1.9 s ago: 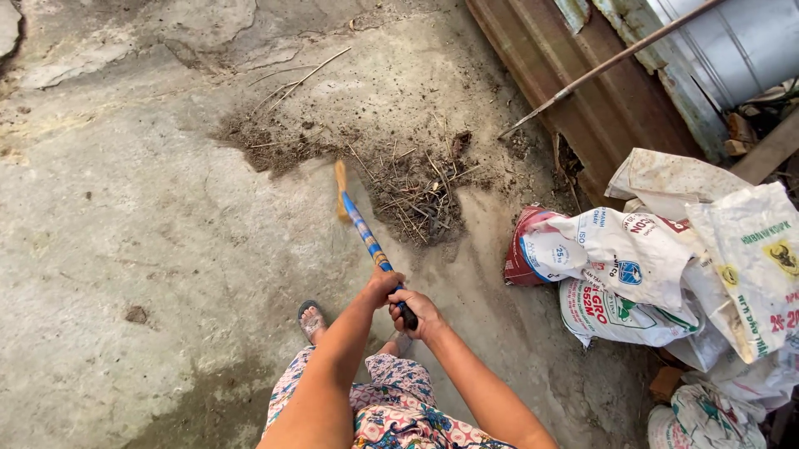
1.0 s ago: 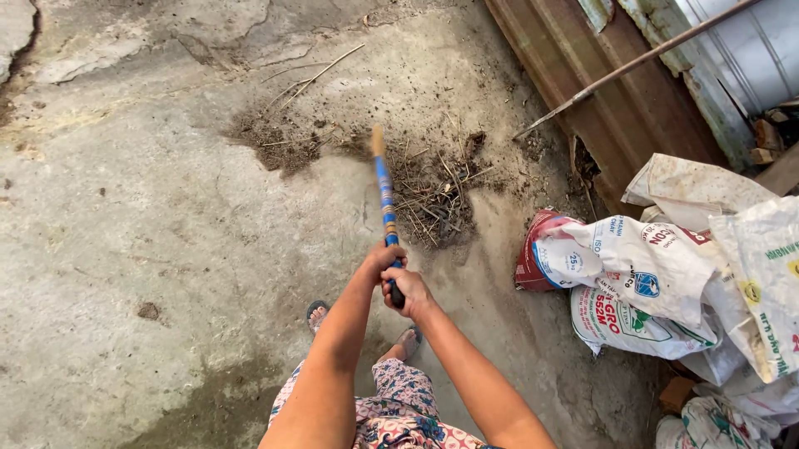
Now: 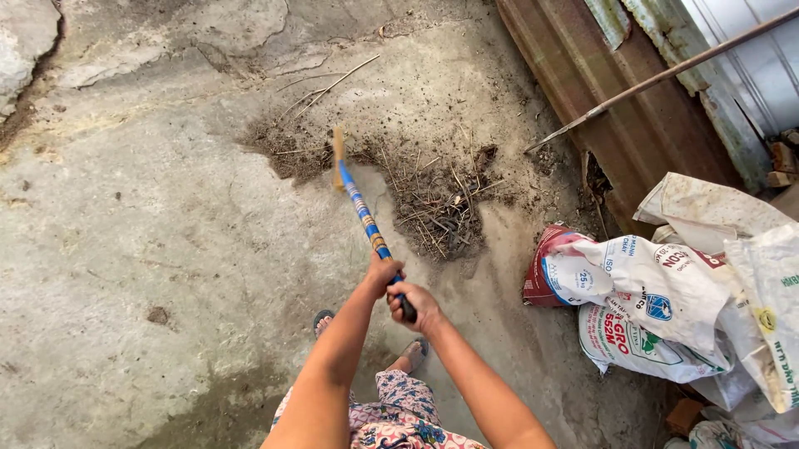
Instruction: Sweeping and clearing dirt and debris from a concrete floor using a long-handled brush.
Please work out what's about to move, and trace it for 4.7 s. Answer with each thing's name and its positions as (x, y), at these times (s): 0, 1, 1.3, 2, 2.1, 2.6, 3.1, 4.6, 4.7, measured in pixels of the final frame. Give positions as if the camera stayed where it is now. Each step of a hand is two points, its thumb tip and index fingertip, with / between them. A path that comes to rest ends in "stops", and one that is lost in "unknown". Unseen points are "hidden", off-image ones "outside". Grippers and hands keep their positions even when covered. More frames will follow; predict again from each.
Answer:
broom with blue striped handle: (366, 218) (372, 212) (308, 224) (314, 215) (305, 226) (327, 221) (301, 215) (374, 188) (386, 181)
left hand: (403, 263)/(387, 253) (387, 271)/(377, 260) (360, 270)/(343, 262) (357, 278)/(336, 262) (358, 274)/(339, 265) (355, 276)/(343, 263) (338, 250)/(331, 249) (397, 229)/(392, 226) (402, 228)/(395, 221)
right hand: (389, 289)/(392, 289) (356, 303)/(358, 307) (352, 305)/(354, 307) (341, 319)/(341, 321) (347, 309)/(350, 311) (330, 313)/(333, 317) (310, 276)/(312, 278) (376, 243)/(379, 247) (377, 245)/(379, 249)

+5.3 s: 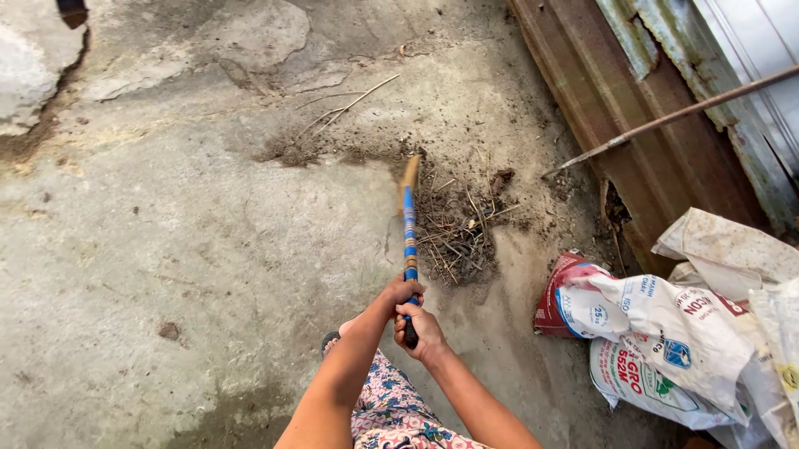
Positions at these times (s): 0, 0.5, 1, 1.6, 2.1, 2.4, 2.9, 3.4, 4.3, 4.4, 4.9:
broom with blue striped handle: (409, 241) (363, 229) (405, 204) (447, 222) (346, 187) (360, 188) (242, 191) (326, 168) (366, 163) (361, 163) (412, 192)
left hand: (425, 288)/(417, 280) (408, 272)/(390, 265) (419, 264)/(410, 252) (446, 273)/(441, 265) (378, 243)/(370, 239) (366, 245)/(360, 236) (300, 235)/(279, 232) (337, 226)/(331, 218) (365, 223)/(361, 215) (373, 222)/(365, 219) (391, 236)/(388, 240)
right hand: (399, 307)/(400, 312) (403, 302)/(408, 306) (398, 288)/(401, 291) (418, 277)/(416, 282) (356, 262)/(358, 267) (326, 258)/(327, 262) (283, 254)/(285, 259) (290, 244)/(287, 251) (331, 241)/(330, 248) (343, 237)/(343, 242) (362, 229)/(365, 234)

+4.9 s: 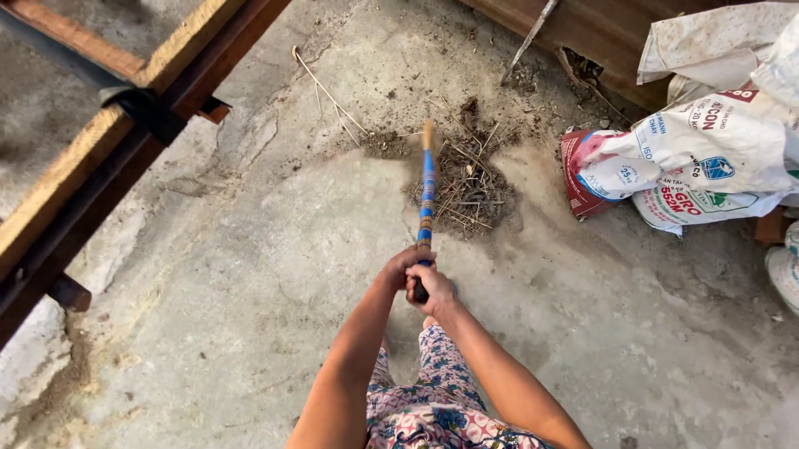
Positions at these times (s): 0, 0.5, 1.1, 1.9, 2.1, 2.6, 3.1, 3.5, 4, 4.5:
broom with blue striped handle: (426, 206) (405, 239) (373, 230) (295, 220) (316, 213) (312, 206) (412, 196) (374, 198) (406, 178) (328, 153)
left hand: (434, 254)/(433, 256) (440, 286)/(435, 291) (420, 271)/(415, 276) (352, 245)/(349, 251) (363, 241)/(360, 248) (363, 246)/(355, 249) (423, 244)/(420, 244) (412, 240)/(401, 240) (413, 234)/(411, 230) (376, 193)/(367, 197)
right hand: (409, 266)/(414, 268) (418, 302)/(424, 308) (406, 290)/(414, 293) (347, 268)/(355, 268) (345, 262)/(353, 263) (351, 271)/(358, 273) (395, 261)/(400, 265) (399, 261)/(406, 264) (387, 256)/(391, 261) (365, 210)/(371, 212)

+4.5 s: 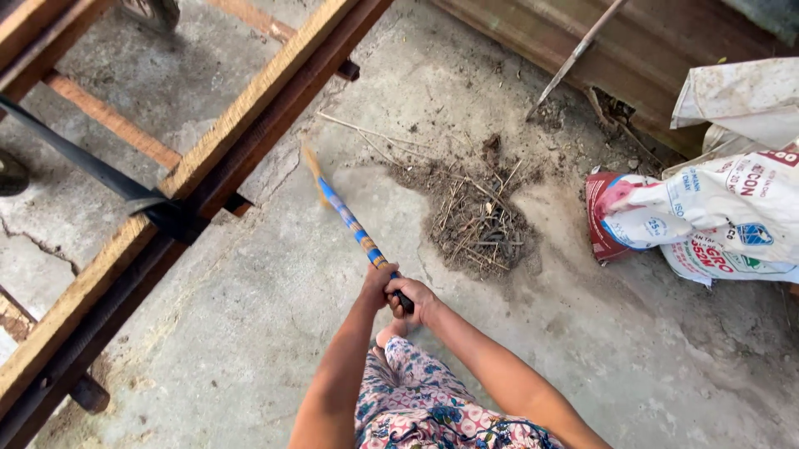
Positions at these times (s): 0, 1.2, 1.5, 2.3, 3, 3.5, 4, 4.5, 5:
broom with blue striped handle: (351, 223) (356, 179) (383, 160) (430, 181) (347, 171) (432, 59) (451, 3) outside outside
left hand: (396, 262)/(387, 263) (388, 224)/(381, 224) (401, 210)/(395, 209) (424, 231)/(422, 229) (385, 204)/(377, 205) (468, 107)/(457, 105) (488, 33)/(482, 42) outside outside
right hand: (384, 287)/(391, 290) (364, 239)/(369, 241) (376, 229)/(380, 232) (386, 238)/(387, 241) (367, 214)/(373, 217) (456, 122)/(461, 124) (502, 43)/(506, 43) outside outside

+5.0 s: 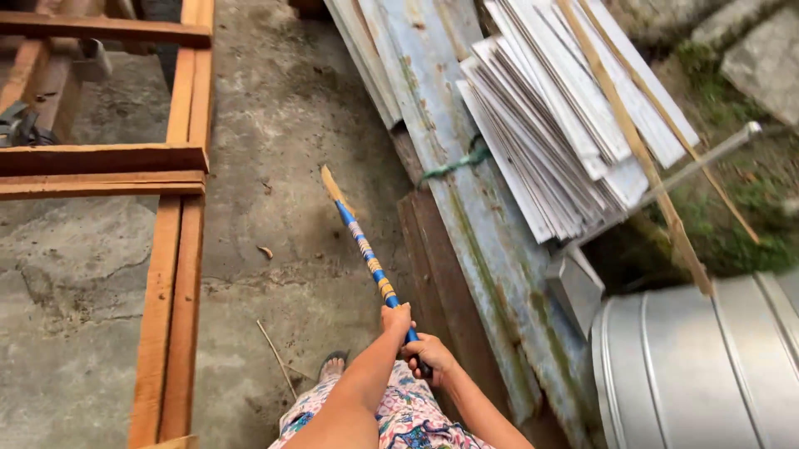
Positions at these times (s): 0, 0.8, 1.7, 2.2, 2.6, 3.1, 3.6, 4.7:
broom with blue striped handle: (368, 256) (335, 171) outside outside outside outside outside outside
left hand: (408, 301)/(398, 308) (378, 186)/(379, 196) (358, 22)/(351, 30) outside outside outside outside outside
right hand: (402, 350)/(406, 344) (391, 207)/(396, 207) (357, 17)/(357, 18) outside outside outside outside outside

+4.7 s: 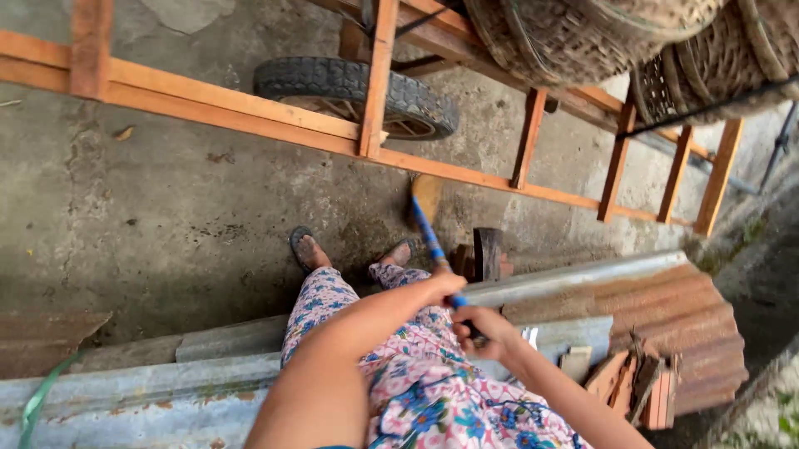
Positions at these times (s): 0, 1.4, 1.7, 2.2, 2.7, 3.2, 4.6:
broom with blue striped handle: (436, 252) (325, 220) (300, 227) (355, 288) (255, 297) (198, 285) (116, 278)
left hand: (471, 285)/(465, 287) (370, 202)/(371, 208) (365, 204)/(367, 209) (370, 209)/(379, 211) (315, 244)/(321, 245) (250, 239)/(261, 239) (176, 235)/(195, 235)
right hand: (453, 320)/(461, 324) (363, 251)/(374, 253) (391, 256)/(398, 257) (398, 256)/(407, 253) (353, 284)/(358, 275) (272, 294)/(276, 287) (162, 283)/(169, 280)

